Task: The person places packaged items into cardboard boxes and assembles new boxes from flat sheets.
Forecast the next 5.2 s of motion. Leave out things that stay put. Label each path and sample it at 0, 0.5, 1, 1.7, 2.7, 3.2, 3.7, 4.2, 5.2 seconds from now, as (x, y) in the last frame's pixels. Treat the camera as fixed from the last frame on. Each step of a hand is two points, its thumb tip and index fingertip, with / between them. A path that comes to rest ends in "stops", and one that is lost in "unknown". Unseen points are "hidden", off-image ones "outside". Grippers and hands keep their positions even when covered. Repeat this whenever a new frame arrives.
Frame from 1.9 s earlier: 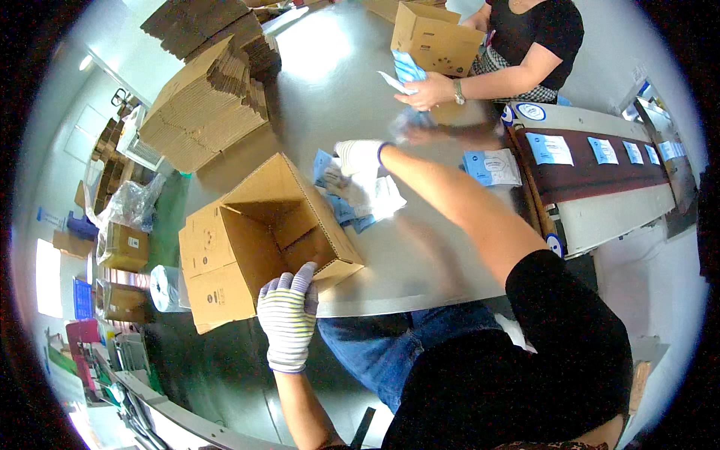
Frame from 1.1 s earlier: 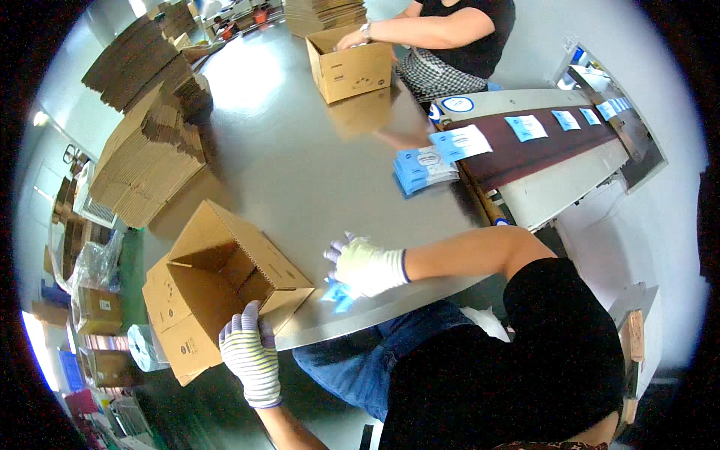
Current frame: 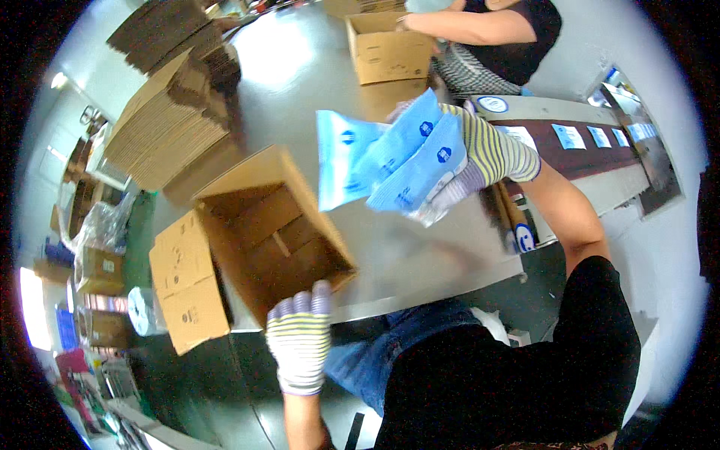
open cardboard box: (273, 234) (274, 245) (275, 253) (245, 249) (254, 258) (252, 263) (248, 263) (246, 260) (273, 260)
bunch of blue-white wipe packets: (394, 157) (286, 278) (288, 296) (281, 281) stops
bunch of blue-white wipe packets: hidden hidden hidden (459, 165) (459, 165) (459, 165) (441, 171) (434, 225) (267, 280)
left hand: (318, 307)/(319, 289) (345, 314)/(338, 298) (343, 323)/(334, 308) (286, 324)/(281, 328) (267, 315)/(270, 334) (266, 319)/(268, 335) (264, 323)/(271, 335) (273, 322)/(274, 333) (341, 327)/(327, 342)
right hand: (434, 215)/(392, 161) (311, 270)/(298, 257) (318, 292)/(312, 283) (313, 312)/(301, 283) (361, 284)/(355, 264) (423, 162)/(424, 152) (446, 184)/(439, 163) (428, 242)/(413, 236) (297, 271)/(290, 260)

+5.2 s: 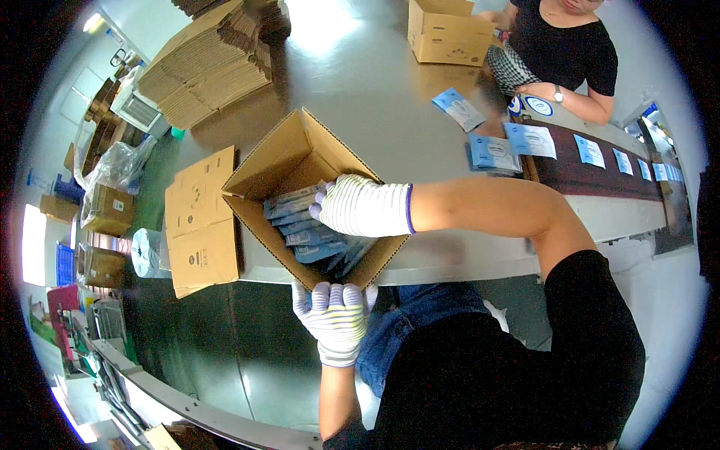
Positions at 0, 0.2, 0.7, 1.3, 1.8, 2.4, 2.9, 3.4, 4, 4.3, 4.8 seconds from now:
open cardboard box: (313, 202) (314, 184) (572, 97) (393, 120) (362, 200) (500, 136) (657, 119) (650, 106) (641, 83) (552, 97) (366, 238)
bunch of blue-white wipe packets: (302, 223) (298, 214) (296, 199) (326, 182) (345, 239) (349, 221) stops
bunch of blue-white wipe packets: hidden hidden hidden hidden hidden (501, 151) (501, 151) (501, 151) (495, 153) (468, 213) (292, 208)
left hand: (369, 282)/(352, 296) (368, 278)/(351, 292) (354, 275)/(339, 287) (379, 278)/(362, 290) (410, 297)/(400, 303) (392, 294)/(376, 294) (377, 295)/(370, 295) (377, 297)/(370, 295) (380, 292)/(368, 291) (377, 286)/(371, 286) (399, 299)/(386, 300)
right hand: (331, 221)/(325, 209) (328, 243)/(331, 240) (304, 268)/(308, 261) (353, 190)/(337, 168) (346, 224)/(342, 218) (399, 282)/(377, 249) (502, 149)/(500, 133) (515, 127)/(515, 117) (501, 151)/(495, 140) (481, 232)/(477, 195) (342, 218)/(290, 171)

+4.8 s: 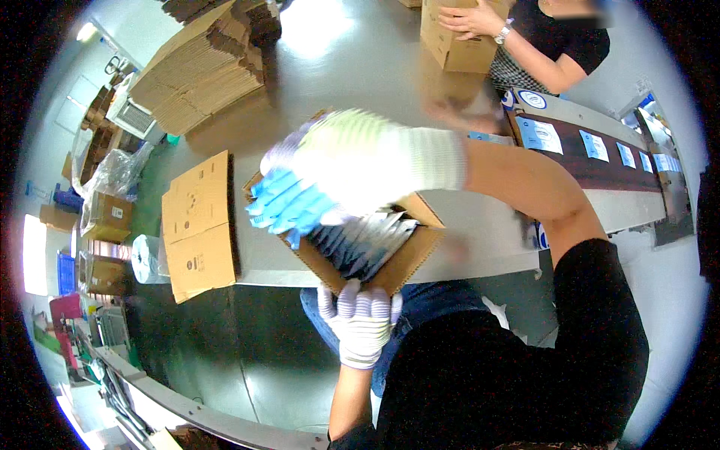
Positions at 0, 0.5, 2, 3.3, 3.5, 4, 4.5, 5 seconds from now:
open cardboard box: (349, 219) (315, 205) outside stops
cardboard box with bear print: (198, 227) (198, 227) (204, 219) (376, 190) (376, 195) (334, 226) (336, 222) (280, 201)
bunch of blue-white wipe packets: (290, 202) (330, 191) hidden hidden hidden hidden hidden hidden
left hand: (394, 291)/(381, 292) (381, 290)/(366, 290) (248, 264)/(225, 253) (244, 306)/(243, 299) (255, 303)/(249, 293) (301, 291)/(302, 272) (331, 257)/(327, 228) (237, 277)/(228, 267)
right hand: (338, 212)/(289, 168) (395, 289)/(388, 253) (353, 229)/(343, 205) (430, 79)/(428, 89) (411, 96)/(425, 91) (345, 195)/(339, 151) (353, 178)/(349, 154) (364, 168)/(371, 130)

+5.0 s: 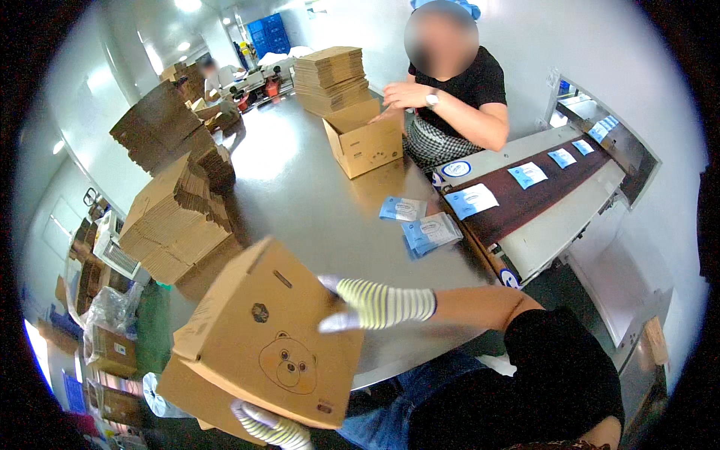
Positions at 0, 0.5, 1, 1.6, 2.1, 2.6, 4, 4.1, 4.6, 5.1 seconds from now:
cardboard box with bear print: (270, 343) (312, 340) (300, 338) (297, 342) (293, 346) stops
left hand: (254, 404)/(245, 398) (309, 386)/(304, 381) (287, 391)/(284, 384) (293, 398)/(293, 394) (292, 398)/(298, 401) (305, 400)/(311, 408) stops
right hand: (321, 306)/(318, 274) (316, 372)/(307, 342) (325, 342)/(334, 331) (309, 323)/(316, 324) (303, 324)/(310, 325) (296, 324)/(280, 308) (341, 341)/(333, 332) stops

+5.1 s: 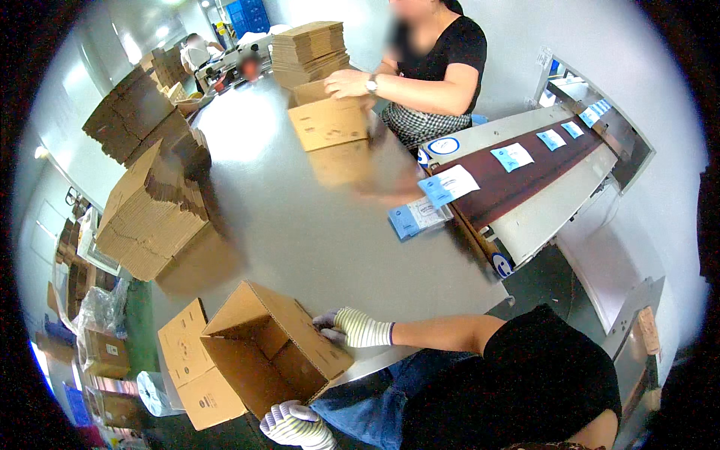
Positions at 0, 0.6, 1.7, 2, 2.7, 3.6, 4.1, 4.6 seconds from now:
blue-white wipe packet: hidden hidden (362, 292) (361, 293) (359, 178) (382, 144) (382, 144) hidden
bunch of blue-white wipe packets: (419, 217) (419, 217) (383, 329) stops
small stack of blue-white wipe packets: hidden hidden (419, 213) (419, 213) (419, 213) (409, 247) (416, 263) (408, 253)
left hand: (288, 402)/(296, 412) (285, 406)/(296, 410) (288, 400)/(292, 405) (287, 401)/(292, 405) (284, 401)/(291, 406) (284, 403)/(286, 404) stops
right hand: (324, 333)/(317, 325) (364, 265)/(355, 251) (386, 335)/(381, 315) (376, 283)/(365, 266) (367, 163)/(371, 159) (429, 253)/(414, 230) (432, 274)/(418, 243) (426, 278)/(417, 250)

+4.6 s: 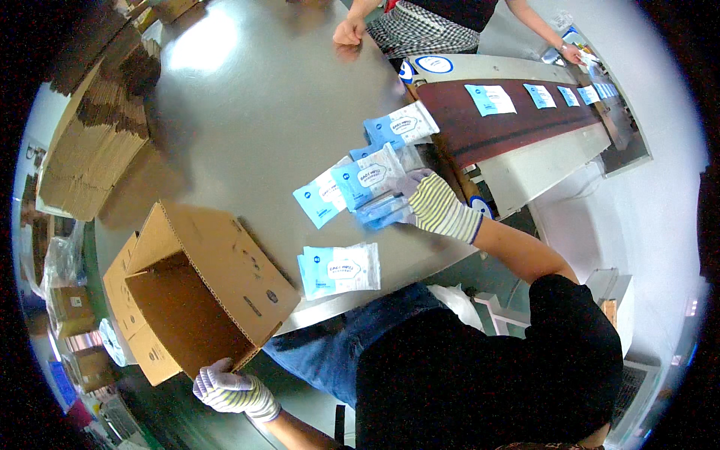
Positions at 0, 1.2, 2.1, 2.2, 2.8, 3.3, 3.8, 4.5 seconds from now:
cardboard box with bear print: (208, 288) (205, 291) (207, 288) (202, 293) (211, 300) (215, 291) (212, 292) (220, 308)
bunch of blue-white wipe packets: (340, 270) (360, 228) (233, 336) (241, 356) (260, 320) stops
bunch of blue-white wipe packets: (402, 126) (402, 126) (402, 126) (402, 126) (402, 126) (387, 161) (362, 161) (218, 334)
left hand: (221, 365)/(227, 365) (219, 369)/(232, 368) (302, 355)/(290, 357) (307, 358)/(297, 359) (296, 360)/(287, 369) (296, 350)/(288, 357) (298, 348)/(290, 355) (306, 354)/(301, 364)
right hand: (391, 216)/(385, 182) (382, 247)/(338, 211) (245, 335)/(217, 307) (247, 335)/(222, 309) (411, 105)/(391, 79) (407, 172)/(389, 130) (364, 178)/(362, 142) (225, 360)/(206, 346)

